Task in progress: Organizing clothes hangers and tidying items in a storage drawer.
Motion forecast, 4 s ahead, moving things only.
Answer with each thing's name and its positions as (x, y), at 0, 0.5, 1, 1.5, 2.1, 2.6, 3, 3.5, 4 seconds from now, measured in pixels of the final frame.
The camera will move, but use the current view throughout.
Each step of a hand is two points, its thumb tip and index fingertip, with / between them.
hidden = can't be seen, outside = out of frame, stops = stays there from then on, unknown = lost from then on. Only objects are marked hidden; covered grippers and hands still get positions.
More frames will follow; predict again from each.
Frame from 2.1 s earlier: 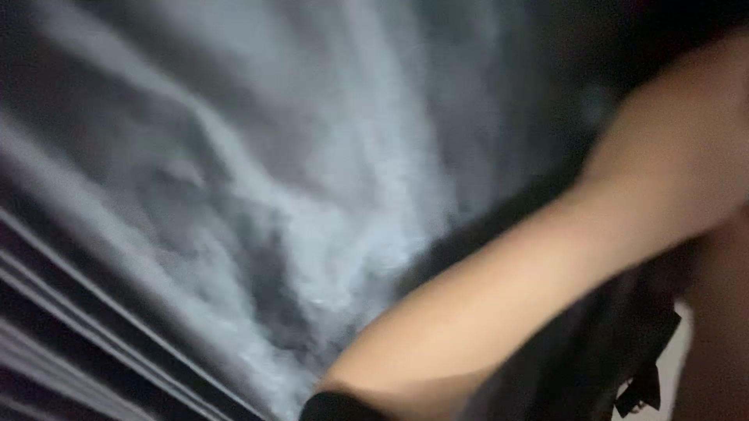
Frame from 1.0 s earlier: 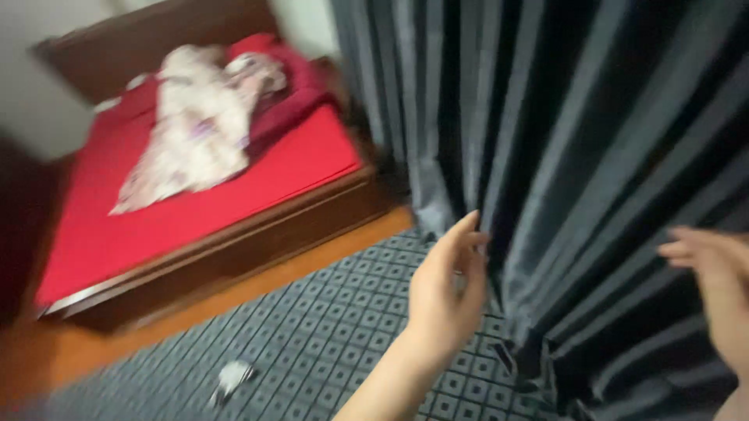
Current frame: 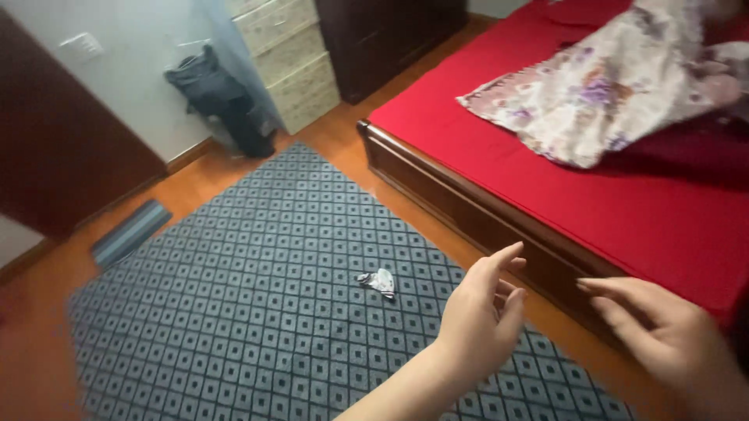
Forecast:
left hand: (517, 295)/(513, 245) (356, 208)/(344, 177) (343, 116)/(334, 96) (310, 89)/(300, 72) (255, 50)/(248, 40) (263, 16)/(260, 9) (234, 12)/(229, 6) outside outside
right hand: (597, 304)/(593, 287) (386, 220)/(375, 183) (376, 121)/(366, 99) (326, 65)/(317, 48) (287, 15)/(280, 3) outside outside outside outside

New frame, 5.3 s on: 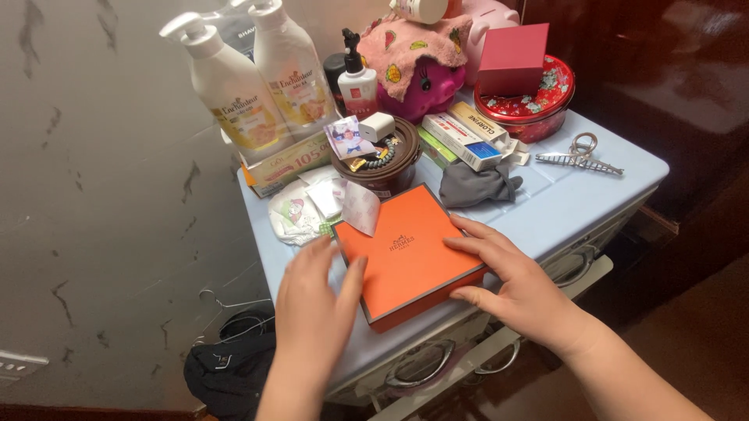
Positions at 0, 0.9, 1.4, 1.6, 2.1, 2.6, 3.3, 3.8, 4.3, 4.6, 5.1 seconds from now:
orange Hermès box: (407, 251) (404, 254) (405, 255) (403, 255) (403, 255) (404, 253) (421, 254) (438, 239) (448, 230) (445, 230) (443, 212)
thin pink-and-white wrapper: (357, 206) (354, 199) (290, 166) (293, 193) (310, 167) stops
silver hair claw clip: (579, 158) (579, 158) (579, 158) (579, 158) (579, 158) (579, 158) (579, 158) (620, 131) (612, 153) stops
left hand: (362, 261)/(346, 245) (355, 203)/(337, 195) (287, 168)/(280, 161) (296, 166)/(285, 161) (364, 261)/(336, 226) (409, 324)/(369, 254) (413, 326)/(380, 272) (429, 318)/(396, 266) (442, 308)/(409, 256) (439, 309)/(407, 259) (386, 224)/(421, 256)
right hand: (456, 296)/(446, 239) (462, 295)/(444, 243) (465, 296)/(444, 244) (463, 295)/(444, 245) (453, 298)/(442, 244) (454, 295)/(446, 244) (592, 122)/(597, 87) (597, 152)/(610, 119) (588, 150)/(576, 156) (606, 151)/(605, 167) (582, 183)/(584, 213)

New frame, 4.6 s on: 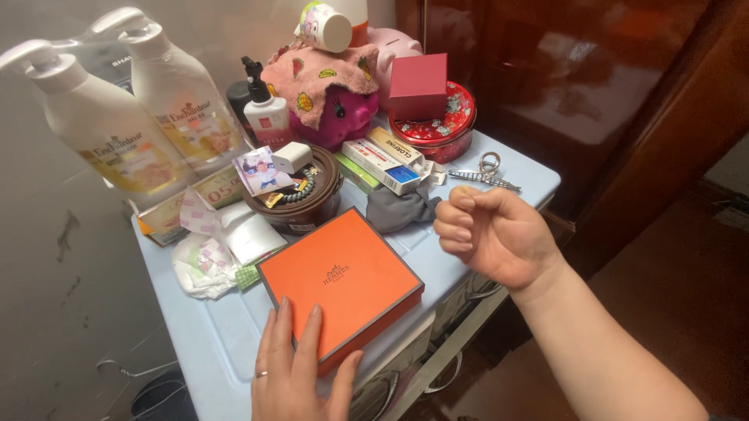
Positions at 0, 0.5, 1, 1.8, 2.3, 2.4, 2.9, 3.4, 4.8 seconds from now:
orange Hermès box: (339, 284) (302, 290) stops
left hand: (351, 358)/(310, 313) (271, 291)/(309, 322) (305, 268)/(331, 311) (399, 358)/(331, 280) (382, 351)/(335, 280) (381, 351)/(335, 275) (381, 350)/(333, 272) (358, 337)/(326, 285) (271, 292)/(295, 326)
right hand: (476, 194)/(476, 209) (446, 237)/(454, 262) (435, 227)/(457, 264) (368, 316)/(336, 261) (370, 313)/(336, 264) (370, 314)/(336, 264) (368, 315)/(338, 261) (370, 327)/(343, 273) (377, 232)/(399, 260)

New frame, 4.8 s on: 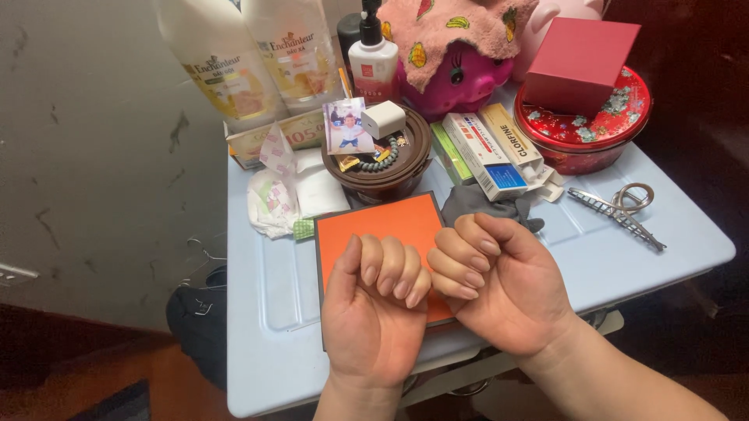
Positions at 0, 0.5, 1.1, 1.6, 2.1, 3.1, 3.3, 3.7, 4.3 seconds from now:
silver hair claw clip: (620, 213) (620, 213) (620, 213) (620, 213) (584, 189) (241, 238) (251, 245) (250, 252) (240, 251)
small maroon box: (579, 64) (579, 64) (579, 64) (579, 64) (579, 64) (579, 64) (565, 57) (558, 60) (602, 85)
left hand: (351, 237)/(366, 281) (353, 234)/(370, 274) (395, 234)/(407, 218) (440, 246)/(443, 235) (440, 247)/(444, 238) (252, 242)/(220, 235) (260, 246)/(228, 245) (261, 255)/(226, 250) (352, 246)/(312, 209)
right hand: (483, 214)/(499, 254) (480, 213)/(496, 253) (487, 221)/(472, 247) (559, 206)/(555, 198) (578, 204)/(593, 164) (524, 146)/(583, 57) (539, 116)/outside (547, 112)/(600, 17) (587, 132)/(669, 38)

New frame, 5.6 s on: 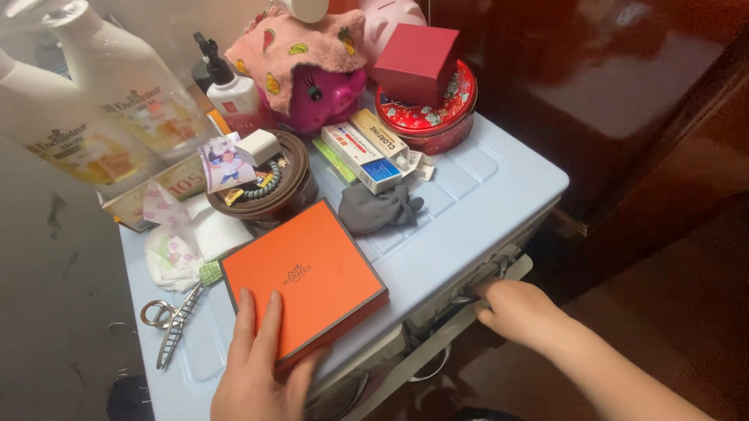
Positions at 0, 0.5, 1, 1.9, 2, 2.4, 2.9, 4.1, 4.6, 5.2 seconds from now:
orange Hermès box: (303, 282) (296, 285) (318, 281) (405, 291) (402, 293) (440, 318) (552, 310) (491, 276) (491, 276) hidden
small cream plastic drawer: (468, 292) (493, 278) (528, 305) (609, 348) (609, 348) (609, 348) (609, 348) (600, 354) (555, 339) (537, 320)
white plastic packet: hidden (455, 293) (455, 293) (455, 293) (529, 342) hidden hidden (523, 365) stops
left hand: (324, 355)/(275, 293) (316, 351)/(275, 310) (330, 368)/(297, 309) (375, 365)/(331, 341) (347, 379)/(328, 342) (353, 367)/(358, 335) (523, 374)/(504, 308) (494, 329)/(494, 304) (401, 408)/(395, 390) outside
right hand: (480, 315)/(477, 298) (491, 329)/(492, 323) (547, 382)/(533, 360) (638, 365)/(612, 355) (603, 349)/(566, 318) (598, 416)/(552, 399) outside/(598, 397) (680, 384)/(647, 335) (641, 358)/(610, 302) (595, 329)/(578, 258)

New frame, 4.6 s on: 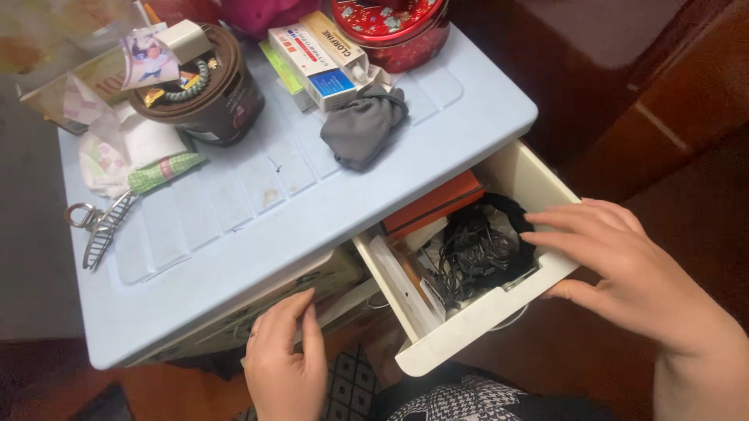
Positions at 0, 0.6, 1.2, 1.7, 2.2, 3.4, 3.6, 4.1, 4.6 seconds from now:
small cream plastic drawer: (474, 269) (462, 250) (466, 237) (444, 232) (438, 234) (437, 221) stops
wide cream plastic drawer: (349, 304) (349, 304) (349, 304) (349, 304) (356, 311) (408, 323) stops
pink cloth: hidden hidden hidden hidden hidden (330, 332) (314, 328) (339, 308) (338, 316)
left hand: (307, 309)/(305, 294) (307, 328)/(290, 320) (307, 329)/(294, 323) (290, 340)/(297, 313) (300, 341)/(301, 319) (333, 356)/(315, 328) (344, 347)/(314, 315) (354, 309)/(320, 279) (348, 347)/(328, 318)
right hand: (545, 293)/(531, 238) (510, 263)/(506, 190) (492, 240)/(498, 168) (479, 211)/(475, 156) (462, 213)/(467, 173) (386, 348)/(384, 340) (360, 349)/(340, 333) (348, 334)/(334, 299) (392, 351)/(383, 318)

